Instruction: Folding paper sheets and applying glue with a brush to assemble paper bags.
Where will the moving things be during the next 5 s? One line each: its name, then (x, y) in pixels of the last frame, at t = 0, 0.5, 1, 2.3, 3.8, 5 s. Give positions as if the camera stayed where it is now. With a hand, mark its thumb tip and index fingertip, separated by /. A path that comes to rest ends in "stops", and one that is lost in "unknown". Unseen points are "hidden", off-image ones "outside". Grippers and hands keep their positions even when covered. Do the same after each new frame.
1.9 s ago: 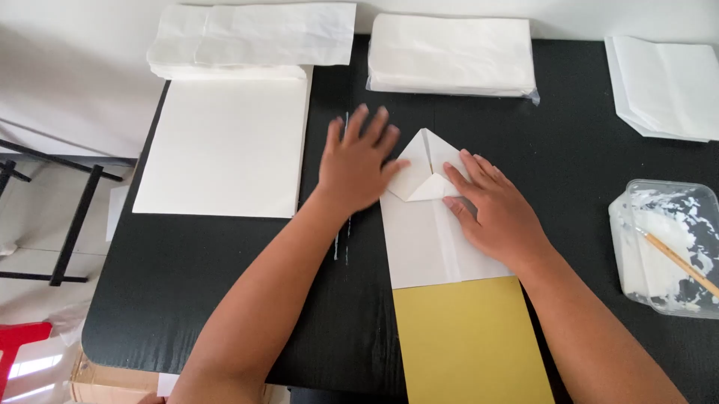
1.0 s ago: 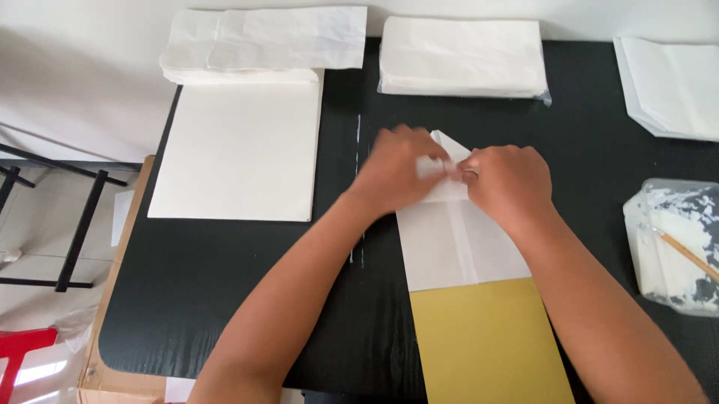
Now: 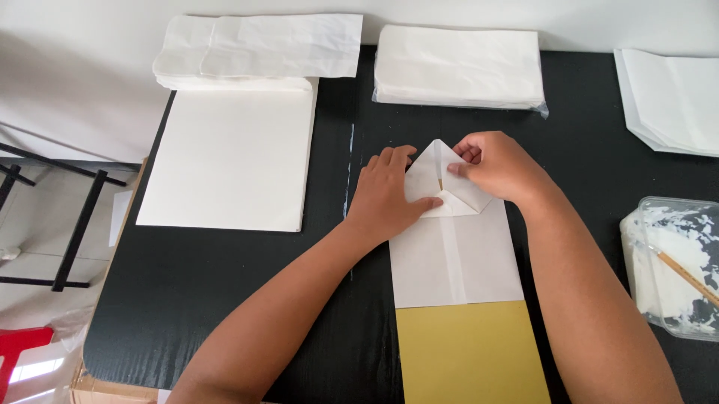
left hand: (432, 203)/(412, 154) (430, 204)/(410, 163) (426, 201)/(412, 161) (422, 195)/(424, 175) (416, 211)/(427, 197) (431, 209)/(434, 183)
right hand: (454, 173)/(454, 162) (446, 162)/(443, 156) (444, 164)/(442, 157) (441, 179)/(437, 180) (440, 185)/(439, 185) (458, 173)/(457, 155)

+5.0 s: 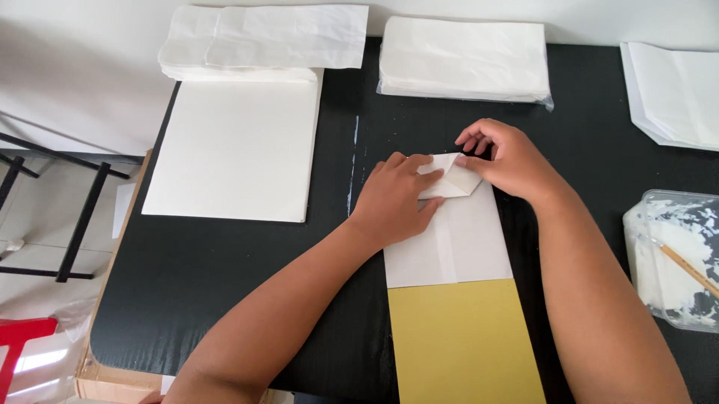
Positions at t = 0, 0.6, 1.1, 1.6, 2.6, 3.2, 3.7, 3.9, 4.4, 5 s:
left hand: (435, 201)/(438, 175) (456, 155)/(458, 148) (455, 148)/(459, 146) (453, 143)/(459, 144) (452, 156)/(451, 146) (438, 187)/(450, 160) (438, 188)/(443, 176) (439, 190)/(442, 183) (430, 209)/(445, 188) (463, 223)/(459, 195)
right hand: (462, 165)/(462, 147) (466, 165)/(475, 153) (468, 166)/(469, 157) (467, 165)/(471, 157) (469, 166)/(478, 157) (469, 169)/(480, 160) (469, 166)/(480, 158) (467, 165)/(481, 156) (468, 158)/(476, 148) (433, 163)/(437, 144)

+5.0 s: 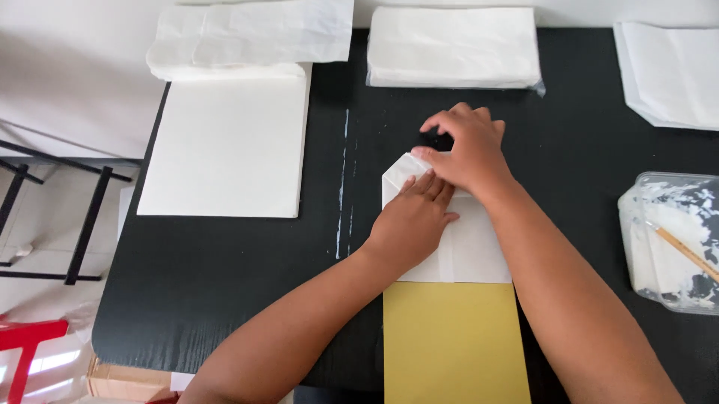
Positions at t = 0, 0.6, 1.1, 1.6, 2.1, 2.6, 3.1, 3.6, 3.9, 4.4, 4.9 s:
white paper bag with yellow card insert: (447, 263) (446, 265) (445, 268) (446, 266) (446, 266) (446, 267) (463, 269) stops
wooden-handled glue brush: (708, 273) (708, 273) (708, 273) (708, 273) (708, 273) (708, 273) (708, 273) outside outside outside outside
left hand: (454, 214)/(451, 185) (439, 194)/(437, 179) (432, 202)/(434, 177) (432, 199)/(434, 179) (431, 201)/(435, 179) (430, 199)/(429, 189) (477, 215)/(462, 218) (475, 220)/(458, 225) (473, 221)/(460, 227) (475, 222)/(457, 229) (475, 222)/(455, 229)
right hand: (424, 154)/(427, 135) (446, 138)/(443, 135) (450, 212)/(442, 175) (450, 210)/(446, 173) (444, 208)/(448, 160) (529, 189)/(526, 214) outside outside outside outside outside

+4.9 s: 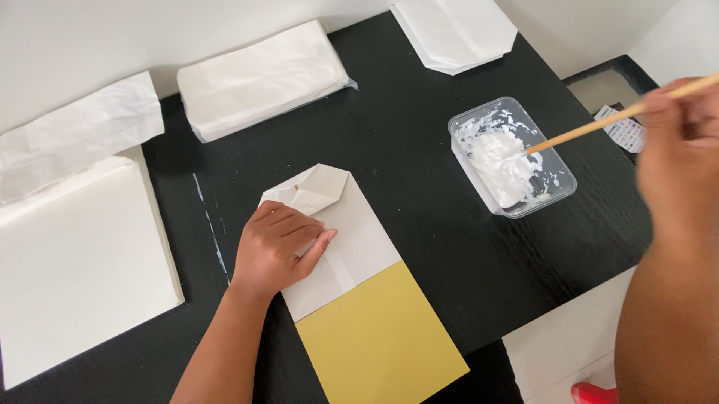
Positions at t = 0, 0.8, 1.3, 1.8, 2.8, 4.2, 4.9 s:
wooden-handled glue brush: (627, 113) (635, 125) (573, 95) (420, 43) (339, 109) stops
left hand: (330, 226)/(320, 240) (329, 228)/(318, 243) (315, 228)/(293, 206) (307, 228)/(302, 226) (367, 262)/(324, 223) (365, 267)/(329, 226) (366, 268)/(330, 226)
right hand: (657, 95)/(660, 94) (672, 104)/(674, 109) (653, 75)/(642, 70) (465, 45)/(476, 50) (304, 100)/(318, 107) (308, 107)/(320, 114) (312, 106)/(322, 113)

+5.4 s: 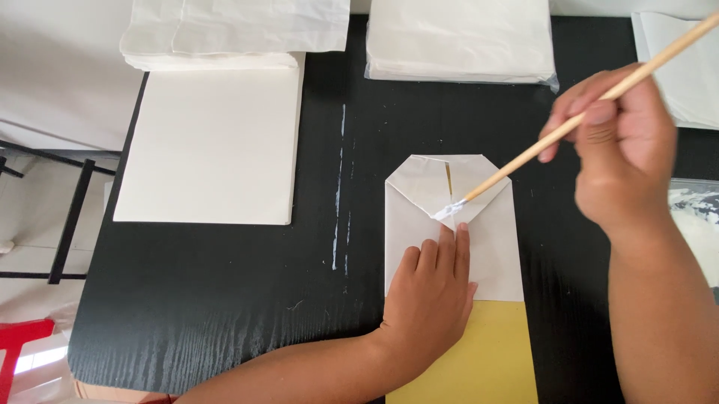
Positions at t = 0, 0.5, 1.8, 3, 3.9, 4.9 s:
wooden-handled glue brush: (583, 116) (585, 119) (585, 118) (599, 109) (602, 108) (597, 115)
left hand: (474, 286)/(462, 226) (474, 287)/(462, 227) (477, 287)/(463, 222) (533, 339)/(526, 270) (505, 298)/(506, 256) (478, 296)/(484, 269)
right hand: (592, 101)/(576, 110) (599, 103)/(581, 108) (595, 110)/(579, 110) (630, 85)/(611, 89) (652, 72)/(629, 80) (650, 81)/(626, 87)

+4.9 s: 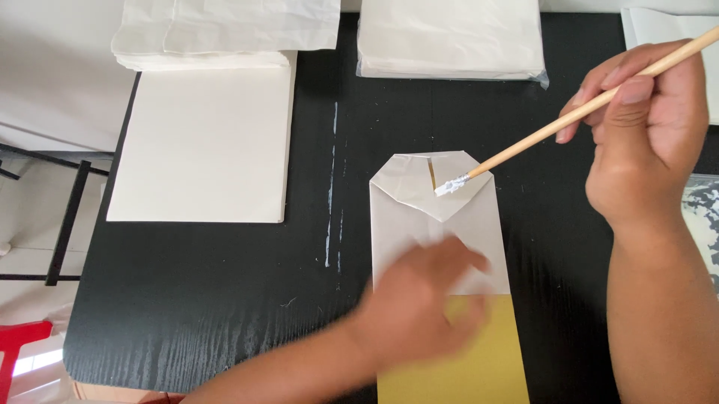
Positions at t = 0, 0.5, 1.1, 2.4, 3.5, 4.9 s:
wooden-handled glue brush: (585, 109) (565, 117) (565, 126) (594, 126) (588, 157) (593, 160)
left hand: (471, 289)/(477, 263) (409, 225)/(417, 204) (414, 213)/(420, 202) (418, 216)/(424, 203) (430, 221)/(442, 211) (432, 225)/(442, 208)
right hand: (635, 74)/(614, 81) (576, 105)/(561, 109) (578, 113)/(566, 115) (650, 75)/(641, 81) (620, 127)/(610, 138) (628, 132)/(618, 143)

